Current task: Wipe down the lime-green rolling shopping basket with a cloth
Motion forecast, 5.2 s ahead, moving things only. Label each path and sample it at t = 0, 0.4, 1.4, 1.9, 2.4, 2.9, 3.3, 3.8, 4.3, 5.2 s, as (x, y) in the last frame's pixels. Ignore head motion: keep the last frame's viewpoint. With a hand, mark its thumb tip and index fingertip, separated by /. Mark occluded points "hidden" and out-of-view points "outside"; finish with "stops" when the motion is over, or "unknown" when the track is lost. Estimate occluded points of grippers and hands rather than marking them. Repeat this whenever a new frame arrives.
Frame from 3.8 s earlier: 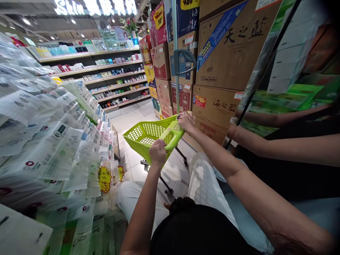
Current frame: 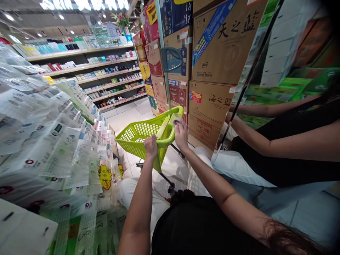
lime-green shopping cart: (149, 135) (149, 134) (149, 141) stops
pale purple cloth: (177, 121) (180, 120) (189, 121) (183, 118) (181, 125) (185, 128) (182, 143) (178, 148) (178, 144) (178, 141)
left hand: (153, 134)/(158, 144) (157, 133)/(162, 141) (160, 141)/(161, 145) (159, 140)/(162, 145) stops
right hand: (178, 125)/(176, 122) (177, 125)/(177, 120) (186, 126)/(183, 121) (182, 128)/(178, 121) (178, 135)/(174, 127) (180, 139)/(177, 132) (179, 145)/(181, 139) (176, 148)/(178, 145) (176, 145)/(178, 142) (177, 146)/(174, 142)

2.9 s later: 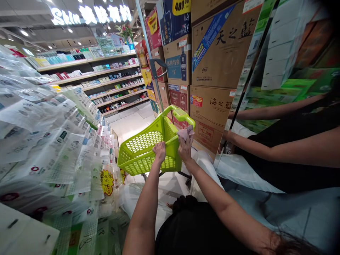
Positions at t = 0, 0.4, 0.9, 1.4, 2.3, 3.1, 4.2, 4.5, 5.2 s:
pale purple cloth: (185, 132) (183, 147) (180, 153) (179, 149) (179, 145) (179, 142) (177, 137) (190, 127) (174, 140)
left hand: (162, 142)/(167, 146) (161, 142)/(165, 147) (159, 143)/(164, 147) (159, 143)/(164, 147) (160, 144)/(164, 148) (162, 143)/(167, 143) (154, 149)/(155, 154) (156, 148)/(157, 154) (157, 148)/(158, 153)
right hand: (181, 143)/(178, 137) (180, 150)/(182, 144) (177, 153)/(179, 149) (177, 150)/(179, 146) (178, 151)/(175, 147) (180, 150)/(174, 144) (178, 141)/(173, 136) (185, 133)/(182, 128) (176, 146)/(170, 139)

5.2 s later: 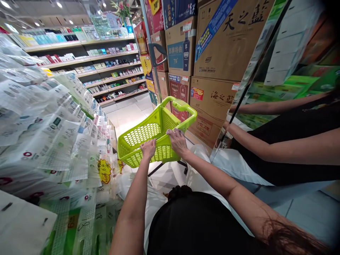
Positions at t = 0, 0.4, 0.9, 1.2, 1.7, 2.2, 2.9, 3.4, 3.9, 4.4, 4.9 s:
pale purple cloth: (172, 132) (178, 128) (180, 130) (181, 130) (176, 134) (182, 142) (181, 139) (176, 138) (176, 136) (176, 136) (175, 141)
left hand: (155, 140)/(155, 145) (156, 139)/(157, 145) (157, 139)/(158, 144) (157, 139)/(157, 144) (158, 139)/(158, 144) (158, 139)/(158, 144) (158, 139)/(159, 144) (159, 139)/(159, 145) (160, 139)/(159, 144) (158, 142)/(157, 146) (148, 147)/(147, 154)
right hand: (174, 138)/(168, 132) (178, 134)/(174, 128) (178, 138)/(177, 129) (178, 140)/(179, 131) (176, 142)/(174, 134) (180, 142)/(184, 138) (180, 138)/(183, 135) (177, 140)/(178, 137) (175, 138)/(176, 135) (176, 139)/(176, 136) (175, 140)/(176, 138)

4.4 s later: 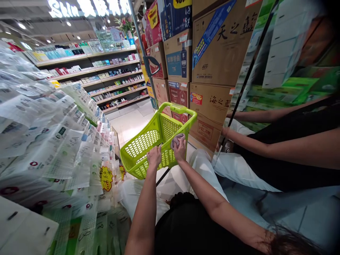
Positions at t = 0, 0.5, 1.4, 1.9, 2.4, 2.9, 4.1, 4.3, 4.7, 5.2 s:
pale purple cloth: (177, 140) (176, 145) (182, 127) (171, 133) (169, 136) (161, 144) (166, 138) (158, 145) (159, 142) (146, 161)
left hand: (159, 146)/(158, 151) (149, 152)/(149, 159) (150, 152)/(151, 159) (150, 153)/(151, 160) (149, 155)/(150, 161) (148, 155)/(149, 161) (147, 157)/(152, 161) (145, 156)/(150, 157) (142, 157)/(147, 155) (137, 158)/(141, 154)
right hand: (177, 143)/(177, 140) (177, 145)/(177, 142) (181, 136)/(178, 131) (176, 139)/(170, 137) (170, 143)/(165, 142) (168, 144)/(164, 144) (167, 145)/(164, 145) (163, 148)/(160, 148) (161, 148)/(157, 147) (153, 160)/(150, 160)

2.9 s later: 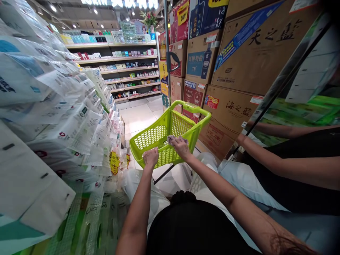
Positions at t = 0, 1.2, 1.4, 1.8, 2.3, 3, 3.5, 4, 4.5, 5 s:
pale purple cloth: (171, 140) (176, 135) (167, 141) (168, 137) (154, 153) (180, 139) (191, 129) (193, 130) (190, 132) (193, 131)
left hand: (156, 148)/(156, 154) (155, 150)/(158, 155) (153, 149)/(157, 150) (150, 149)/(154, 148) (145, 149)/(149, 146) (153, 147)/(158, 150) unknown
right hand: (177, 141)/(173, 140) (177, 142)/(173, 141) (172, 144)/(168, 143) (170, 143)/(166, 142) (160, 154)/(157, 153) (182, 144)/(179, 139) (191, 133)/(192, 127) (192, 134)/(192, 128) (190, 133)/(189, 129) (190, 134)/(189, 130)

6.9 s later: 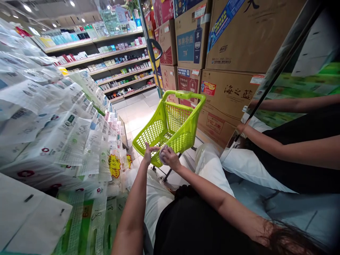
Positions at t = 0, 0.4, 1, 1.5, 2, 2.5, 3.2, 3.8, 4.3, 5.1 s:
pale purple cloth: (164, 153) (192, 126) (193, 126) (198, 120) (196, 119) (195, 123) (189, 143) (187, 139) (186, 142) (184, 142)
left hand: (145, 141)/(162, 150) (147, 143)/(162, 151) (149, 145)/(162, 153) (149, 146)/(162, 153) (150, 146)/(161, 153) (150, 146)/(161, 153) stops
right hand: (164, 156)/(161, 152) (192, 126)/(195, 122) (191, 130)/(193, 124) (196, 125)/(197, 120) (194, 125)/(198, 120) (192, 128)/(195, 123) (188, 140)/(188, 138) (186, 139)/(186, 136) (185, 139)/(185, 135) (183, 145)/(183, 141)

